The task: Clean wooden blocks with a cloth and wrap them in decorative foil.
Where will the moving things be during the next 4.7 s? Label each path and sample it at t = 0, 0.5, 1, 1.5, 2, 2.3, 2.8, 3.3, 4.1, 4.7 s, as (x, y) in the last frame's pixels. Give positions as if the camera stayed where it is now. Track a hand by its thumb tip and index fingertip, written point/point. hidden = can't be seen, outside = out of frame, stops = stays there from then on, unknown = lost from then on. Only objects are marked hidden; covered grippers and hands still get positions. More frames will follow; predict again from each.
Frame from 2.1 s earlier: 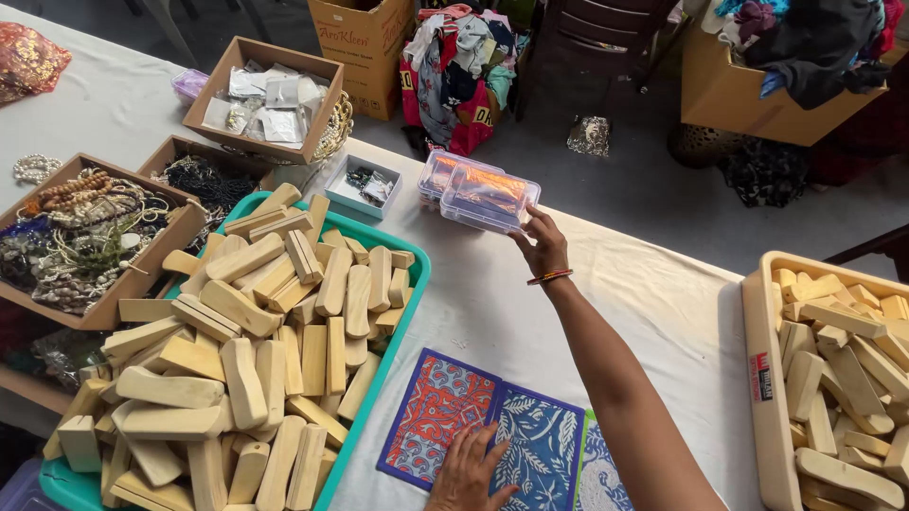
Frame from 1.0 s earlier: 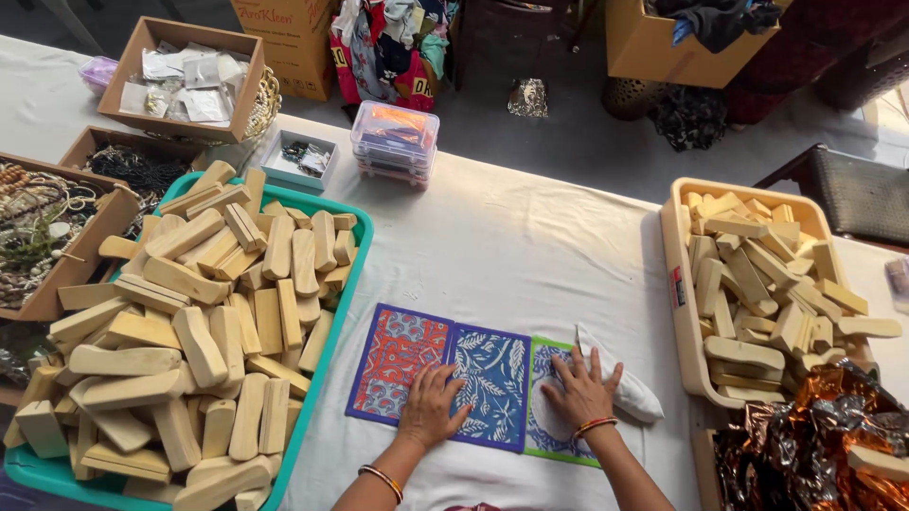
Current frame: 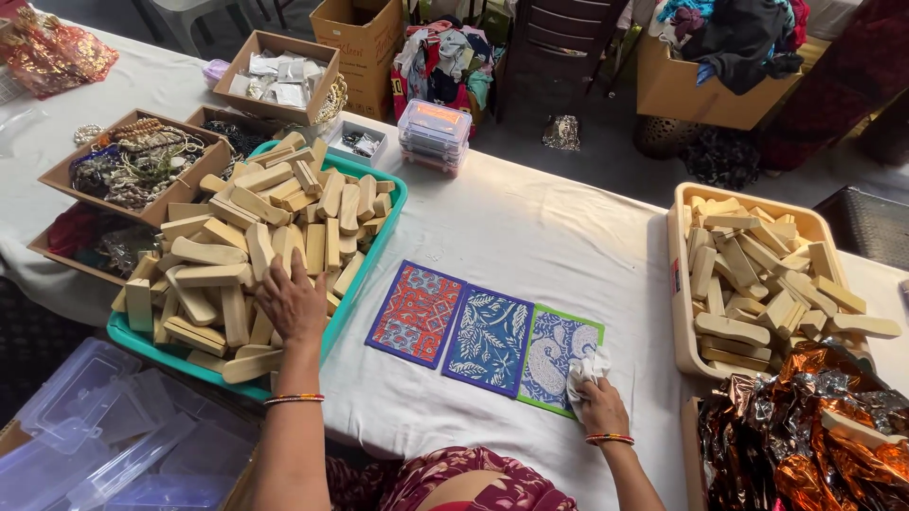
white cloth: (587, 373) (580, 376) (509, 360) (525, 316) (540, 290) (526, 304) (540, 315) (530, 306) (540, 300) (514, 294)
pale rounded wooden block: hidden (264, 243) (479, 327) (502, 336) (528, 346) (522, 344) (511, 340) (519, 351) (507, 364) hidden
pale rounded wooden block: hidden (289, 246) (492, 352) hidden hidden hidden (532, 372) (529, 365) (522, 354) hidden
left hand: (319, 276)/(293, 251) (287, 265)/(277, 252) (487, 336)/(474, 332) (511, 333)/(525, 333) (526, 332)/(534, 322) (518, 325)/(525, 316) (529, 341)/(545, 343) (519, 328)/(533, 322) (530, 324)/(539, 327) (504, 312)/(525, 317)
right hand: (587, 396)/(579, 388) (580, 404)/(573, 390) (523, 367)/(514, 349) (512, 331)/(513, 312) (554, 297)/(550, 285) (519, 329)/(537, 315) (541, 314)/(541, 320) (545, 315)/(543, 301) (565, 297)/(564, 283) (502, 341)/(517, 314)

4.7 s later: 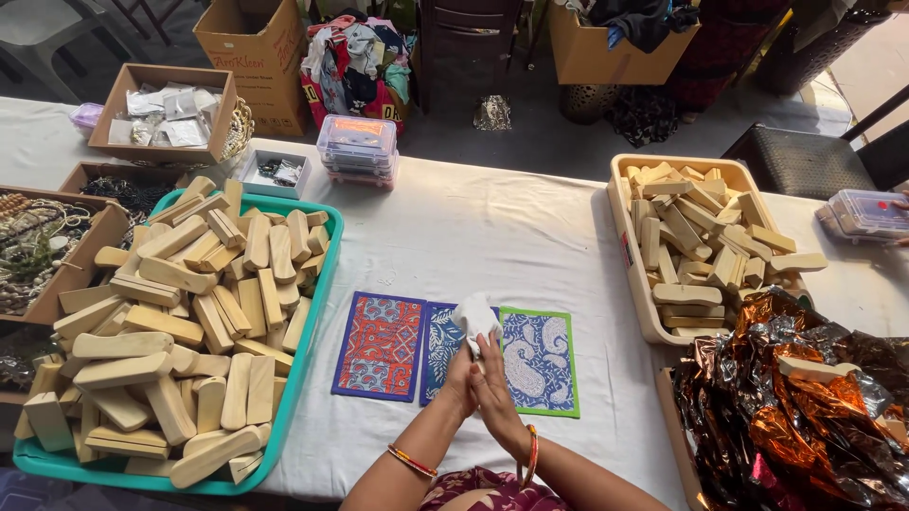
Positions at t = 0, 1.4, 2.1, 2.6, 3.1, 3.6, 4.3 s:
white cloth: (477, 319) (500, 321) (490, 329) (489, 321) (480, 331) (511, 291) (503, 315)
pale rounded wooden block: hidden hidden (480, 315) (487, 383) (439, 358) stops
pale rounded wooden block: hidden hidden (489, 314) (476, 361) (458, 325) (494, 359) (491, 364)
left hand: (470, 332)/(492, 332) (486, 338)/(508, 337) (469, 327)/(493, 329) (469, 345)/(473, 335) (454, 328)/(465, 317) (486, 338)/(499, 329) (477, 328)/(496, 323)
right hand: (474, 368)/(484, 334) (476, 353)/(493, 365) (469, 375)/(459, 346) (505, 319)/(510, 303) (470, 363)/(470, 336) (496, 333)/(490, 305) (510, 329)/(523, 308)

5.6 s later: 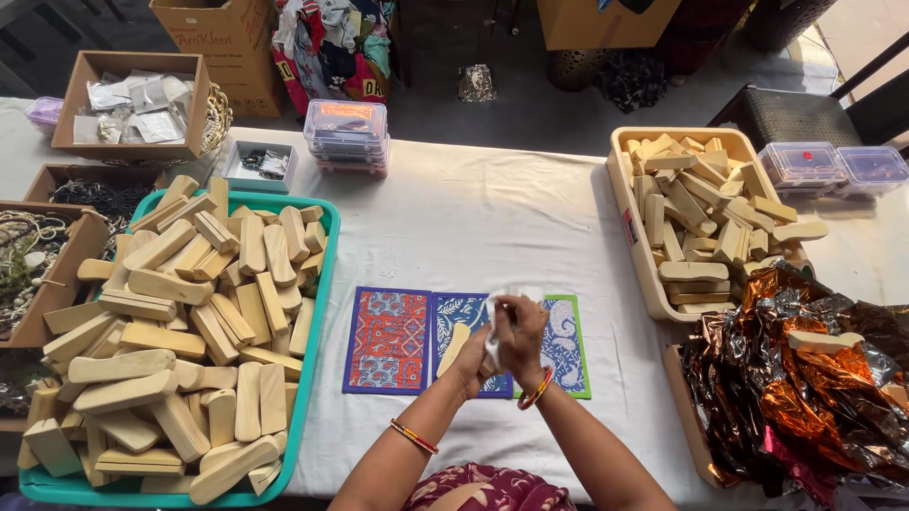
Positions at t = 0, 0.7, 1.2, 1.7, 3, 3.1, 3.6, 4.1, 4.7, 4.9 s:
white cloth: (504, 308) (481, 325) (514, 319) (468, 333) (462, 317) (474, 312) (474, 319) (472, 340) (480, 315) (469, 326)
pale rounded wooden block: (453, 348) (453, 348) (453, 348) hidden hidden hidden hidden (462, 345) (479, 340) (461, 358)
pale rounded wooden block: hidden hidden (487, 365) (469, 378) (473, 368) (473, 366) (475, 369) (491, 379) (512, 392) (512, 392)
left hand: (491, 319)/(509, 324) (461, 321)/(492, 321) (488, 342)/(503, 343) (460, 332)/(476, 324) (457, 332)/(470, 330) (472, 341)/(475, 327) (467, 327)/(459, 302) (455, 326)/(458, 313) (498, 345)/(488, 331) (457, 326)/(457, 315)
right hand: (497, 307)/(498, 302) (465, 333)/(465, 327) (514, 284)/(513, 282) (468, 336)/(470, 336) (471, 313)/(470, 308) (475, 314)/(468, 309) (466, 329)/(475, 311) (478, 342)/(477, 324) (499, 291)/(486, 293) (470, 326)/(479, 304)

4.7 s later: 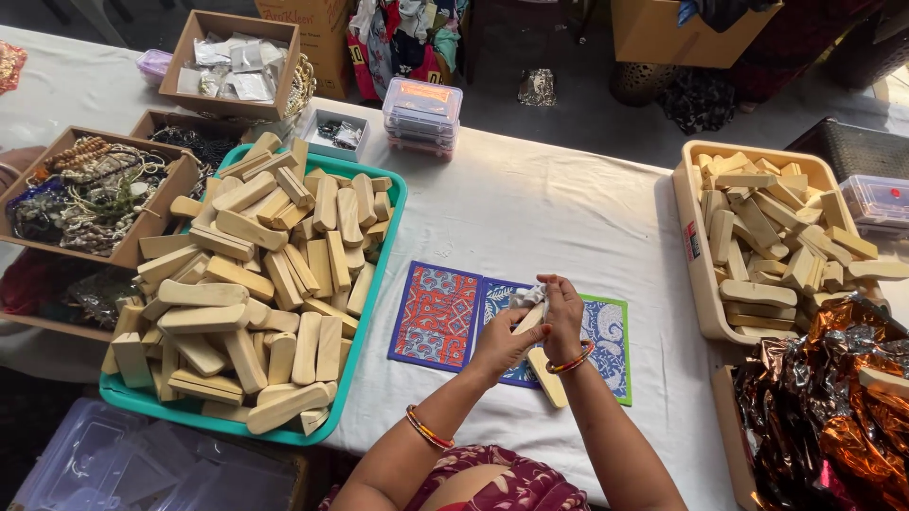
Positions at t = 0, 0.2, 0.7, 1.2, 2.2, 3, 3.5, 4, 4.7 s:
white cloth: (531, 298) (521, 306) (506, 314) (510, 319) (532, 313) (576, 283) (543, 308) (550, 299) (564, 291)
pale rounded wooden block: (528, 322) (508, 338) (508, 297) (507, 311) (515, 308) (549, 331) (526, 310) (531, 328) (539, 354)
left hand: (548, 329)/(537, 315) (508, 305)/(508, 296) (493, 299)/(502, 284) (495, 301)/(510, 300) (514, 317)/(514, 304) (541, 314)/(542, 303) (512, 298)/(521, 281) (530, 312)/(547, 302) (525, 314)/(543, 306)
right hand: (553, 277)/(539, 278) (523, 306)/(532, 287) (507, 335)/(517, 302) (513, 345)/(520, 316) (517, 342)/(521, 321) (591, 295)/(587, 273) (527, 350)/(540, 315) (548, 361)/(536, 313) (600, 290)/(575, 289)

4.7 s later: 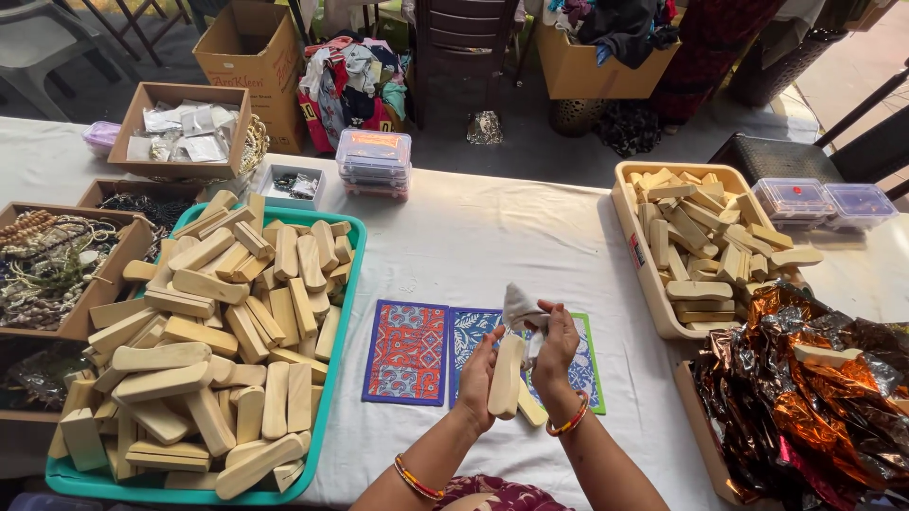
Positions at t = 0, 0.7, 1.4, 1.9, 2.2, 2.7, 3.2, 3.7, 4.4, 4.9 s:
white cloth: (523, 311) (490, 324) (515, 346) (474, 356) (488, 362) (496, 346) (489, 318) (475, 316) (486, 339) (503, 349)
pale rounded wooden block: (506, 375) (484, 338) (484, 363) (471, 339) (481, 326) (481, 364) hidden hidden (465, 363) (455, 364)
pale rounded wooden block: (530, 405) (530, 405) (511, 379) (484, 346) hidden hidden hidden hidden hidden (475, 363)
left hand: (488, 337)/(504, 328) (478, 334)/(485, 321) (489, 351)/(480, 340) (471, 339)/(485, 342) (476, 333)/(490, 325) (486, 353)/(500, 351) (481, 345)/(500, 339) (479, 340)/(496, 337) (467, 356)/(470, 352) (478, 360)/(471, 349)
right hand: (555, 306)/(534, 308) (493, 356)/(485, 326) (509, 370)/(515, 356) (477, 382)/(477, 355) (497, 326)/(491, 323) (504, 318)/(511, 321) (483, 344)/(494, 343) (481, 338)/(488, 331) (472, 372)/(484, 342) (496, 349)/(497, 345)

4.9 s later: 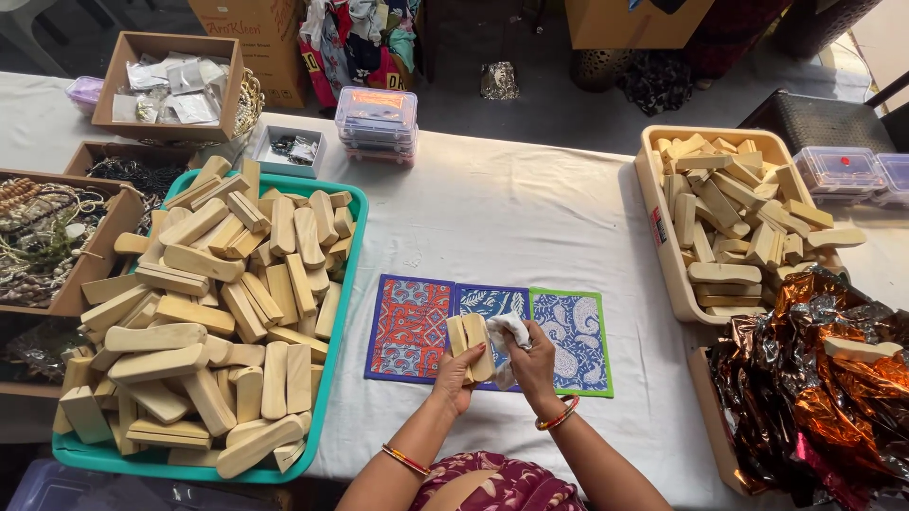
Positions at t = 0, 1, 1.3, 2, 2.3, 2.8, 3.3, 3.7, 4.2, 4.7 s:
white cloth: (508, 335) (475, 325) (493, 309) (492, 320) (499, 412) (473, 308) (513, 293) (500, 325) (492, 314) (474, 413)
pale rounded wooden block: (459, 348) (482, 349) (490, 349) (457, 332) (478, 334) (483, 335) (488, 335) (473, 317) (469, 315) (466, 314)
pale rounded wooden block: (479, 346) (500, 349) (507, 350) (477, 339) (502, 338) (499, 327) (495, 316) (491, 307) (485, 312) (479, 315)
left hand: (481, 345)/(475, 332) (483, 338)/(489, 324) (517, 370)/(510, 355) (477, 331)/(480, 317) (495, 339)/(471, 305) (455, 333)/(486, 312) (491, 348)/(504, 321) (468, 322)/(487, 300) (466, 328)/(493, 313) (466, 314)/(464, 298)
right hand: (501, 335)/(502, 331) (481, 361)/(473, 329) (527, 310)/(505, 307) (505, 341)/(495, 321) (502, 351)/(490, 336) (471, 356)/(462, 323) (485, 336)/(493, 291) (479, 377)/(495, 327) (455, 373)/(461, 323) (485, 338)/(492, 318)

